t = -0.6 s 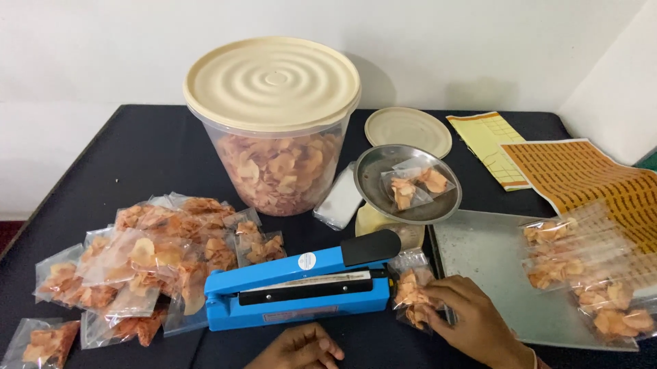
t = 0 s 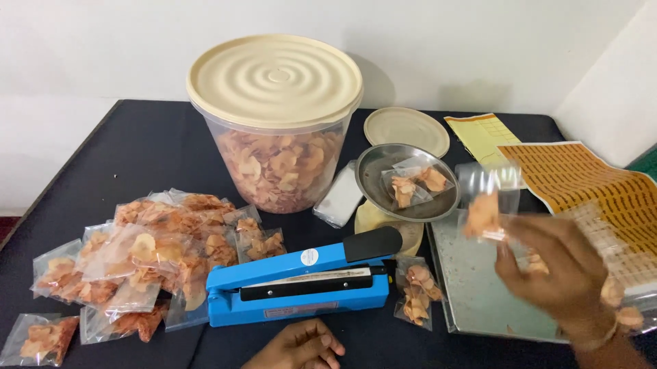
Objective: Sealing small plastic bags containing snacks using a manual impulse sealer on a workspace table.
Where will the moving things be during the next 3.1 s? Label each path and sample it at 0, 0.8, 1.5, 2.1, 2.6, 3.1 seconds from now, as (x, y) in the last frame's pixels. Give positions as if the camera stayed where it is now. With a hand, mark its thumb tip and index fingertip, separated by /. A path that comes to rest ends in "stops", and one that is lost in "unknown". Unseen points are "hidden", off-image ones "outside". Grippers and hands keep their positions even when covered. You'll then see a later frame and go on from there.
small clear snack packet: (486, 208) (424, 176) (427, 180) (427, 180) (427, 180) hidden
small clear snack packet: (420, 279) (420, 279) (419, 278) (447, 268) (476, 236) (407, 178)
right hand: (504, 238)/(504, 224) (447, 208)/(428, 189) (432, 309)/(416, 272) (467, 275)/(457, 246) (499, 258)/(495, 228) (418, 202)/(421, 174)

